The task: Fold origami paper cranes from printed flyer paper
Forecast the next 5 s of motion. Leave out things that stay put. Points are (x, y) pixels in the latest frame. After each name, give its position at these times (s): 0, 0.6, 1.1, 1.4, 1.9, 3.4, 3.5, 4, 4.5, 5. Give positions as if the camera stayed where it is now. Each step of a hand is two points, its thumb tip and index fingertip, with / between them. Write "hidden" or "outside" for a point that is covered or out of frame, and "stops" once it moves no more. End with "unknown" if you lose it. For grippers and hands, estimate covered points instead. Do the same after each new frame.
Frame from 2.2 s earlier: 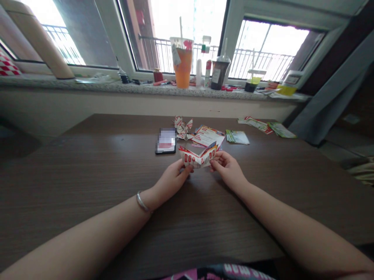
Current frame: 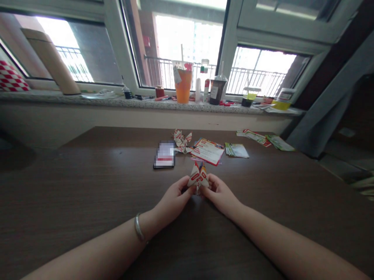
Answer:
folded printed flyer paper: (199, 177) (198, 179) (197, 181) (196, 181) (194, 182) (198, 190) (199, 191) (200, 194) (200, 197) (201, 200)
left hand: (199, 186)/(200, 186) (198, 183)/(195, 186) (194, 181)/(189, 184) (194, 179)/(190, 183) (195, 176)/(191, 180) (198, 185)/(196, 185) (198, 185)/(197, 186) (199, 191)/(196, 191) (200, 191)/(199, 191) (198, 194)/(198, 196)
right hand: (197, 187)/(200, 185) (199, 184)/(201, 184) (199, 183)/(202, 182) (199, 179)/(202, 181) (195, 180)/(199, 178) (201, 186)/(203, 185) (201, 187)/(203, 186) (202, 191)/(202, 191) (203, 193)/(203, 192) (203, 197)/(202, 196)

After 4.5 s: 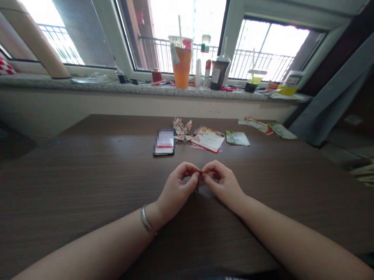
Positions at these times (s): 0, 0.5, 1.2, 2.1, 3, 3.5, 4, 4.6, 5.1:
left hand: (200, 174)/(199, 175) (199, 177)/(198, 179) (202, 176)/(199, 176) (203, 180)/(204, 170) (197, 179)/(201, 176) (197, 179)/(201, 169) (199, 183)/(201, 167) (202, 188)/(202, 167) (196, 180)/(200, 167)
right hand: (203, 177)/(203, 176) (204, 180)/(203, 179) (202, 176)/(203, 175) (203, 171)/(207, 171) (202, 173)/(202, 169) (199, 178)/(196, 166) (199, 184)/(197, 163) (200, 185)/(197, 163) (197, 188)/(197, 162)

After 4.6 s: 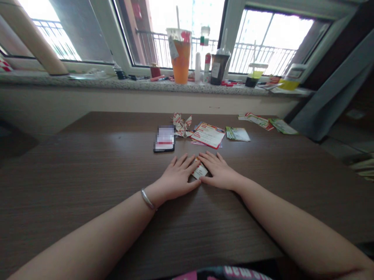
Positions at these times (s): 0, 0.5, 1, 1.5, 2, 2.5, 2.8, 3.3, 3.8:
folded printed flyer paper: (199, 169) (200, 169) (197, 165) (197, 164) (196, 164) (195, 161) (195, 162) (193, 165) (194, 168)
left hand: (201, 181)/(201, 161) (195, 174)/(200, 161) (193, 167)/(196, 157) (194, 171)/(198, 161) (196, 179)/(195, 160) (196, 182)/(192, 164) (194, 176)/(195, 166) (193, 172)/(193, 164) (188, 166)/(188, 168)
right hand: (199, 179)/(196, 157) (197, 181)/(196, 156) (199, 179)/(195, 163) (201, 176)/(195, 167) (198, 167)/(194, 156) (197, 163)/(196, 150) (199, 161)/(194, 156) (197, 169)/(194, 165) (201, 166)/(201, 168)

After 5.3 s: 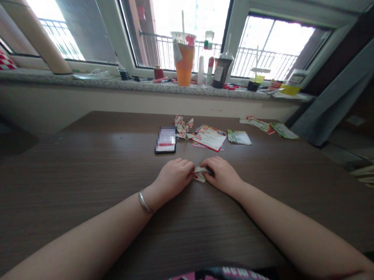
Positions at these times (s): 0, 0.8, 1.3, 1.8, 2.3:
left hand: (192, 173)/(192, 173) (193, 174)/(191, 176) (187, 173)/(188, 176) stops
right hand: (206, 173)/(202, 169) (204, 173)/(203, 175) (205, 173)/(206, 175) (212, 174)/(213, 176) (212, 174)/(213, 176)

